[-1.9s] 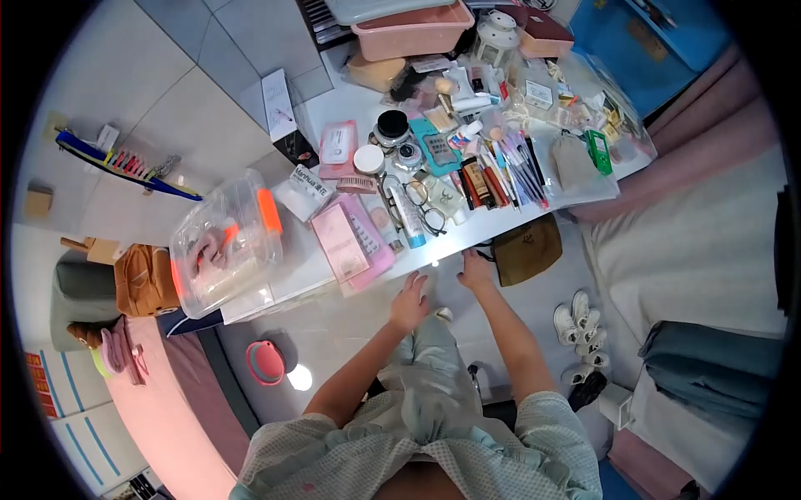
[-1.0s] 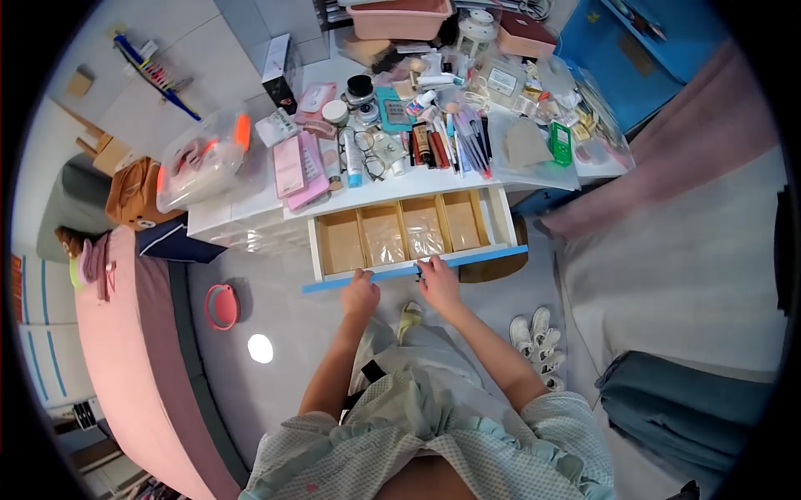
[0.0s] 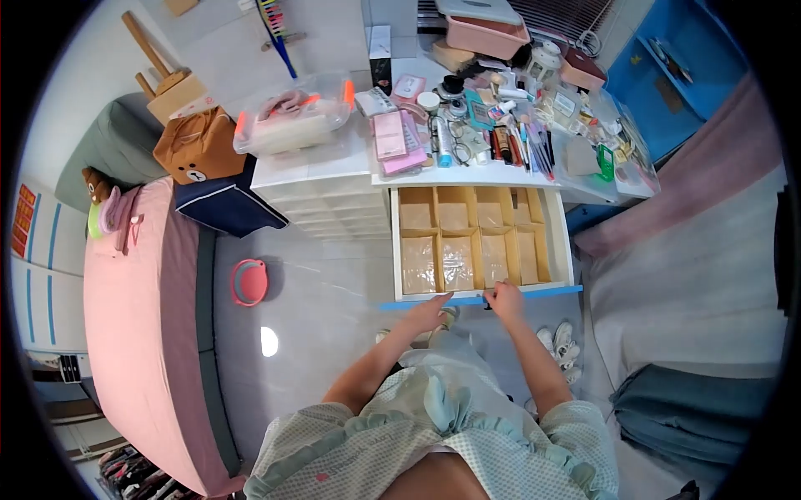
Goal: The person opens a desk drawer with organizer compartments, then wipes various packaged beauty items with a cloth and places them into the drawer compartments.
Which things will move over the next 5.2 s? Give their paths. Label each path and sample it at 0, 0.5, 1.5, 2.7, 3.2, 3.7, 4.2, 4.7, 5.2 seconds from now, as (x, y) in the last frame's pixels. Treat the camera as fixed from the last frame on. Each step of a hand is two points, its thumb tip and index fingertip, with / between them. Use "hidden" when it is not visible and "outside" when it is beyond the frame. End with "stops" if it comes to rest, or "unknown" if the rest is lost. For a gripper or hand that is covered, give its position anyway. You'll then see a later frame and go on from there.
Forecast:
thin grey wiping cloth: (284, 102) (284, 102) (284, 102) (316, 128) (330, 133) (344, 147) (346, 150) (337, 158) (329, 149)
pale pink rectangular box: (389, 134) (389, 134) (389, 134) (389, 134) (389, 134) (389, 134) (389, 134) (389, 133) (373, 133)
left hand: (443, 315)/(449, 297) (356, 308)/(360, 293) (278, 174)/(285, 162) (282, 101)/(288, 90) (310, 120)/(323, 99) (336, 137)/(354, 141) (331, 123)/(350, 118) (362, 144)/(353, 134) (326, 107)/(345, 113)
right hand: (486, 294)/(496, 294) (431, 281)/(434, 279) (289, 118)/(288, 107) (320, 121)/(334, 111) (333, 121)/(344, 107) (319, 127)/(318, 110) (307, 136)/(299, 123) (377, 150)/(405, 128) (364, 151)/(393, 124)

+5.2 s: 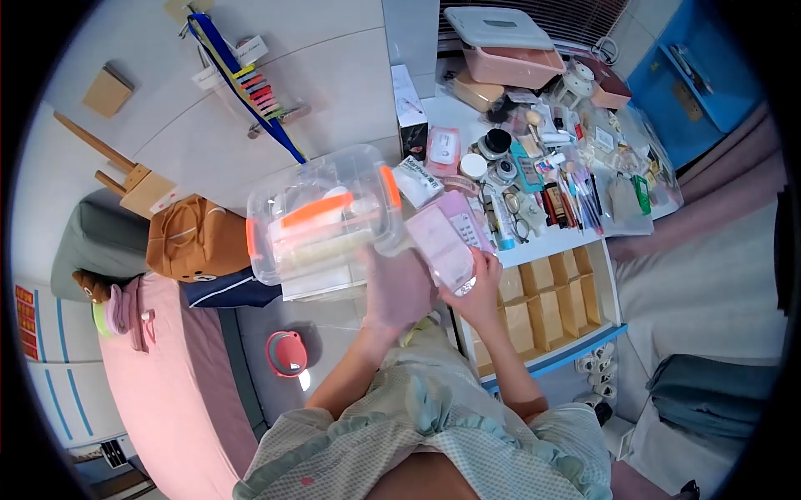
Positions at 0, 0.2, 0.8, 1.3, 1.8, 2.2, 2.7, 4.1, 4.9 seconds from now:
thin grey wiping cloth: (398, 286) (382, 297) (293, 296) (280, 327) (305, 340) (290, 326) (295, 315) (343, 361) (338, 354)
pale pink rectangular box: (441, 247) (420, 277) (344, 300) (336, 313) (328, 303) (321, 312) (332, 314) (376, 320) (382, 316)
left hand: (395, 253)/(421, 253) (383, 239)/(420, 233) (271, 250)/(323, 241) (274, 284)/(325, 294) (289, 300)/(332, 298) (262, 293)/(298, 298) (278, 282)/(308, 281) (352, 338)/(376, 333) (349, 329)/(371, 327)
right hand: (446, 287)/(474, 249) (424, 320)/(454, 275) (358, 339)/(375, 324) (346, 353)/(347, 343) (326, 354)/(341, 356) (327, 362)/(337, 360) (321, 369)/(327, 368) (384, 358)/(393, 352) (391, 353)/(399, 347)

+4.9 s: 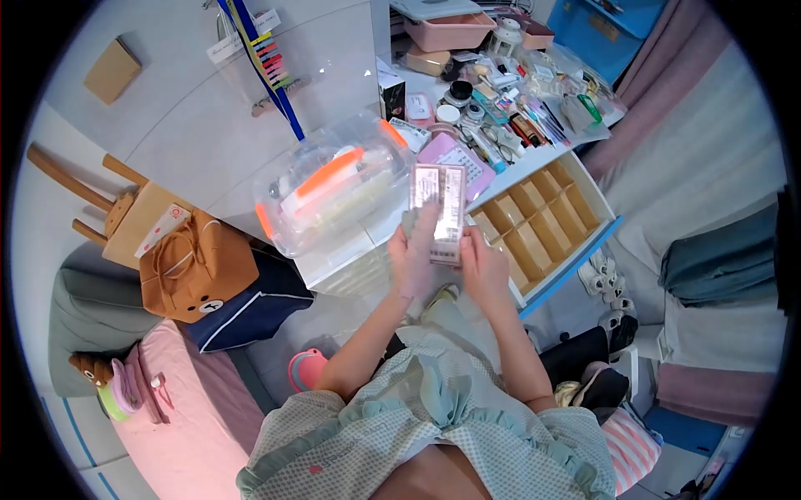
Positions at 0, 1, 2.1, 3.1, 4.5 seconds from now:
thin grey wiping cloth: (418, 251) (416, 265) (499, 239) (489, 271) (504, 252)
pale pink rectangular box: (439, 214) (459, 238) (540, 243) (548, 238) (548, 238)
left hand: (427, 210)/(440, 214) (400, 220)/(434, 232) (496, 226)/(495, 225) (485, 256)/(478, 264) (500, 240)/(500, 241)
right hand: (462, 242)/(464, 239) (490, 248)/(491, 234) (540, 252)/(538, 260) (543, 272)/(544, 267) (518, 246)/(514, 248)

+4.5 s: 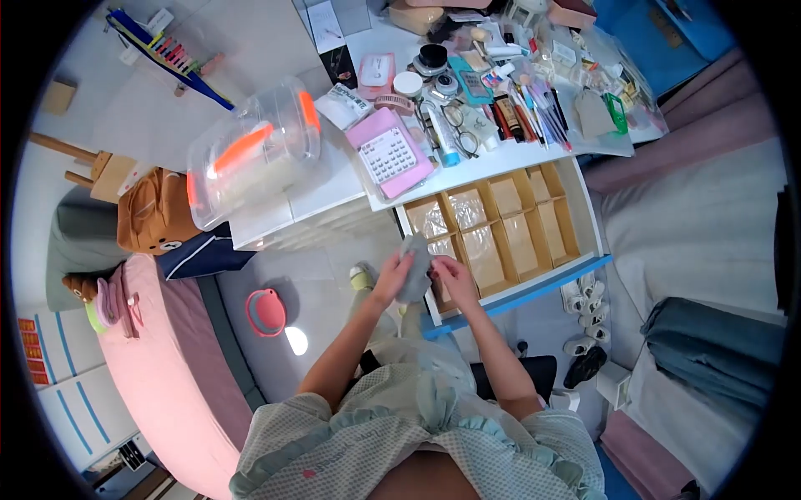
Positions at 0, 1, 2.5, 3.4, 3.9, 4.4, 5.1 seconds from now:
thin grey wiping cloth: (414, 267) (325, 202) (324, 217) (413, 292) (423, 289) (441, 330) (450, 331)
clear false eyelash case: (388, 155) (388, 155) (354, 214) (453, 286) (444, 323) (486, 308) (494, 293)
left hand: (411, 252)/(417, 251) (317, 168)/(358, 183) (309, 181)/(348, 188) (424, 261)/(437, 295) (428, 260)/(439, 280) (477, 302)/(487, 283) (449, 301)/(481, 275)
right hand: (433, 265)/(432, 264) (392, 162)/(415, 144) (340, 246)/(358, 216) (479, 297)/(486, 275) (466, 335)/(465, 319) (523, 332)/(526, 314) (508, 344)/(531, 323)

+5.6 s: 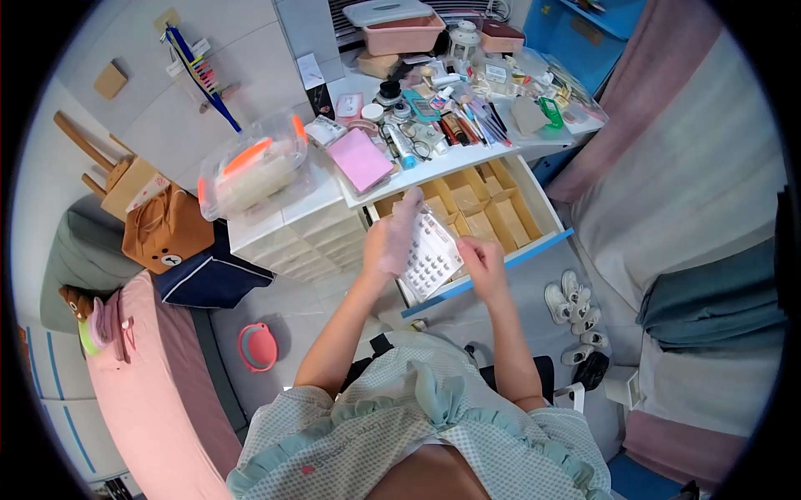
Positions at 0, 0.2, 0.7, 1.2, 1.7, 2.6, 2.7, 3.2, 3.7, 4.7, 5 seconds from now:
thin grey wiping cloth: (399, 232) (394, 230) (393, 220) (365, 218) (328, 194) (321, 183) (320, 180) (330, 186) (315, 179) (348, 211) (366, 226)
clear false eyelash case: (429, 254) (431, 249) (424, 224) (392, 208) (360, 202) (376, 197) (374, 195) (386, 185) (369, 209) (381, 236) (393, 243)
left hand: (416, 215)/(414, 204) (412, 206)/(413, 212) (394, 185)/(421, 197) (356, 181)/(380, 187) (318, 163)/(334, 164) (338, 159)/(353, 160) (331, 150)/(346, 153) (343, 162)/(359, 158) (325, 154)/(345, 152) (357, 195)/(366, 196) (366, 203)/(375, 211)
right hand: (458, 243)/(454, 250) (467, 240)/(461, 247) (437, 239)/(443, 246) (380, 226)/(393, 229) (338, 222)/(351, 220) (381, 200)/(372, 210) (373, 201)/(372, 211) (376, 203)/(370, 204) (361, 212)/(365, 215) (368, 229)/(380, 242) (387, 239)/(396, 249)

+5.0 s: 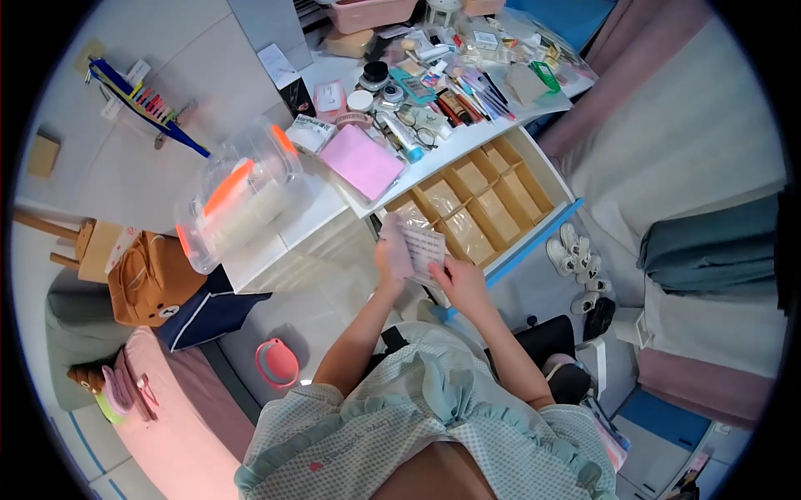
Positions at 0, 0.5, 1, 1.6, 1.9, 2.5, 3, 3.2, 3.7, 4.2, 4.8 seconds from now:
thin grey wiping cloth: (397, 246) (434, 273) (427, 292) (424, 299) (419, 290) (368, 238) (346, 206) (354, 210) (342, 211) (364, 219) (429, 253)
clear false eyelash case: (422, 252) (454, 242) (439, 264) (434, 268) (435, 263) (436, 257) (436, 257) (436, 257) (436, 257) hidden hidden
flat bright pink packet: (362, 161) (362, 161) (362, 161) (362, 161) (362, 161) (362, 161) (358, 162) (364, 165) (372, 192) (417, 234) (470, 288)
left hand: (393, 222)/(400, 226) (425, 273)/(423, 272) (412, 281)/(427, 281) (407, 290)/(421, 287) (406, 275)/(425, 282) (367, 226)/(364, 226) (345, 196)/(350, 194) (339, 193)/(355, 196) (348, 198)/(354, 194) (364, 213)/(362, 200) (429, 258)/(425, 240)
right hand: (433, 265)/(440, 270) (467, 248)/(475, 251) (444, 264)/(456, 263) (437, 265)/(450, 267) (445, 253)/(454, 256) (406, 188)/(412, 186) (389, 166)/(402, 165) (386, 173)/(395, 179) (392, 207)/(394, 212) (451, 269)/(444, 273) (515, 286)/(509, 290)

